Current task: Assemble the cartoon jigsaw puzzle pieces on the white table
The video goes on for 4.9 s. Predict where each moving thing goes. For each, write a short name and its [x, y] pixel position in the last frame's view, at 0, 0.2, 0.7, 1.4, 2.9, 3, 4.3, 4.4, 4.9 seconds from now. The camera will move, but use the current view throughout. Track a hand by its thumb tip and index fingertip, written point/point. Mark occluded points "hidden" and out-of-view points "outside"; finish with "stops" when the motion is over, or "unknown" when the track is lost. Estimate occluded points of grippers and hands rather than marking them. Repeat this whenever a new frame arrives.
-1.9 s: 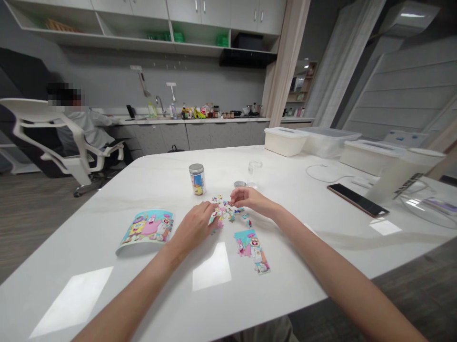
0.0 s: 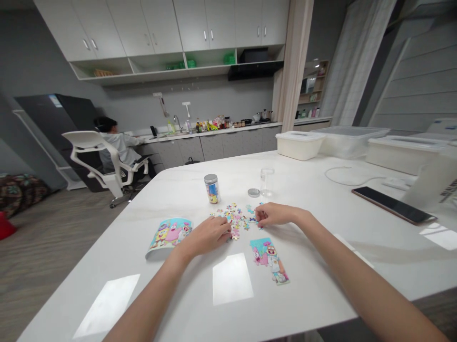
left hand: [230, 233]/[229, 236] [233, 239]/[234, 240] [234, 236]/[231, 238] [236, 242]/[237, 244] [236, 240]/[239, 241] [237, 241]/[239, 241] [231, 219]/[230, 220] [232, 222]/[231, 220] [232, 225]/[229, 222]
right hand: [261, 227]/[261, 224] [262, 229]/[261, 224] [265, 229]/[262, 226] [265, 228]/[262, 226] [247, 221]/[248, 218] stops

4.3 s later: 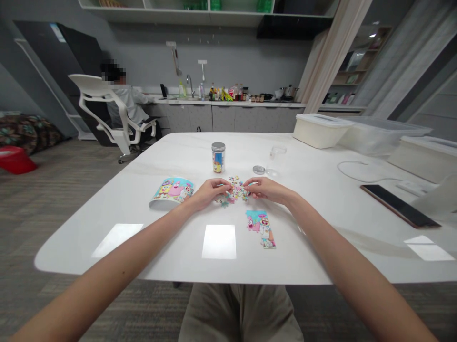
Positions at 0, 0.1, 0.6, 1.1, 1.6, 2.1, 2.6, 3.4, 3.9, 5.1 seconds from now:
left hand: [231, 188]/[230, 189] [232, 190]/[231, 189] [231, 193]/[229, 191] [233, 196]/[230, 194] [234, 208]/[237, 205] [230, 196]/[230, 197] [230, 193]/[229, 196] [212, 190]/[213, 194] [206, 188]/[209, 183] [213, 191]/[214, 187]
right hand: [244, 190]/[243, 188] [243, 191]/[243, 188] [244, 191]/[246, 188] [245, 192]/[246, 186] [246, 193]/[247, 187] [243, 192]/[243, 191] [246, 195]/[247, 192] [245, 185]/[243, 188] [245, 189]/[243, 189] [255, 198]/[253, 199]

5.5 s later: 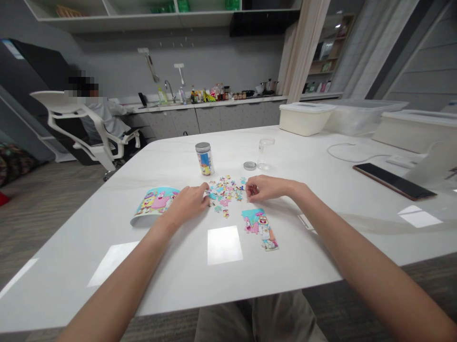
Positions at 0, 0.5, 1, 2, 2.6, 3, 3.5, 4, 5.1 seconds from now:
pink jigsaw puzzle piece: [224, 202] [224, 202] [224, 202] [224, 205] [239, 218] [247, 236] [248, 238] stops
left hand: [207, 196]/[208, 190] [214, 203]/[218, 202] [221, 203]/[223, 202] [222, 207]/[223, 205] [235, 221]/[236, 215] [244, 241]/[251, 238] [245, 240]/[247, 244] [247, 242]/[247, 249] [223, 215]/[229, 200]
right hand: [252, 201]/[252, 199] [260, 197]/[254, 200] [258, 196]/[253, 197] [253, 198]/[251, 197] [256, 197]/[256, 197] [255, 194]/[257, 193] [265, 211]/[253, 217] [260, 227]/[252, 228] [253, 212]/[270, 218]

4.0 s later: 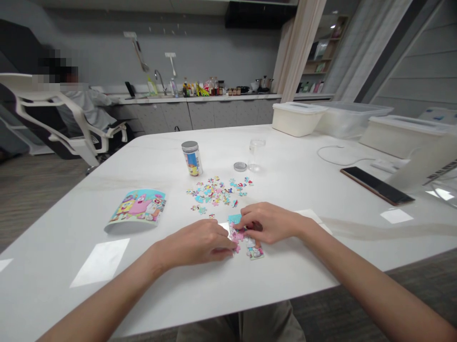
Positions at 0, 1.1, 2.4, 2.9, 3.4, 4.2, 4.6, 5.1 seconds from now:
left hand: [231, 250]/[231, 258] [208, 221]/[215, 204] [208, 209]/[203, 202] [208, 209]/[203, 201] [208, 209]/[204, 200] [205, 208]/[205, 198] [210, 210]/[212, 204] [208, 213]/[218, 219]
right hand: [246, 234]/[238, 235] [239, 218]/[257, 224] unknown

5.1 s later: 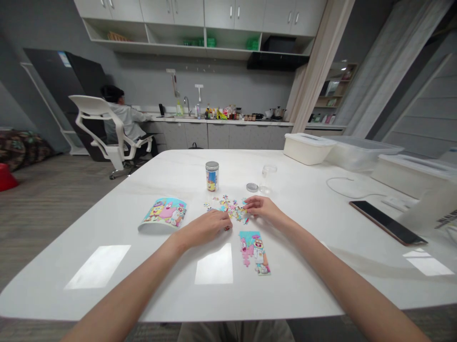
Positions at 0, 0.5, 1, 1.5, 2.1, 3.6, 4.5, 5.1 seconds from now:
left hand: [223, 226]/[230, 233] [215, 213]/[215, 214] [205, 210]/[203, 211] [196, 212]/[199, 212] [204, 212]/[203, 211] [209, 215]/[208, 212] [211, 214]/[211, 211] [215, 220]/[211, 217]

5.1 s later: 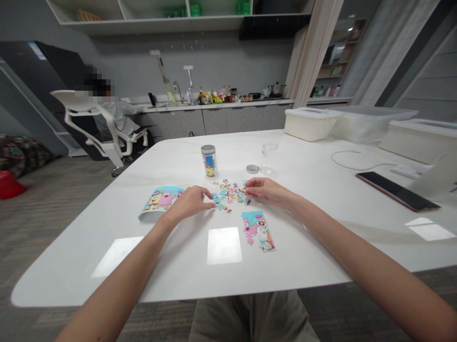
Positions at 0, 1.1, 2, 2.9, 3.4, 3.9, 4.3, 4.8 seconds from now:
left hand: [215, 204]/[212, 201] [220, 197]/[216, 196] [220, 198]/[215, 193] [220, 197]/[215, 191] [220, 197]/[216, 191] [219, 193]/[215, 192] [219, 196]/[219, 194] [221, 198]/[217, 193]

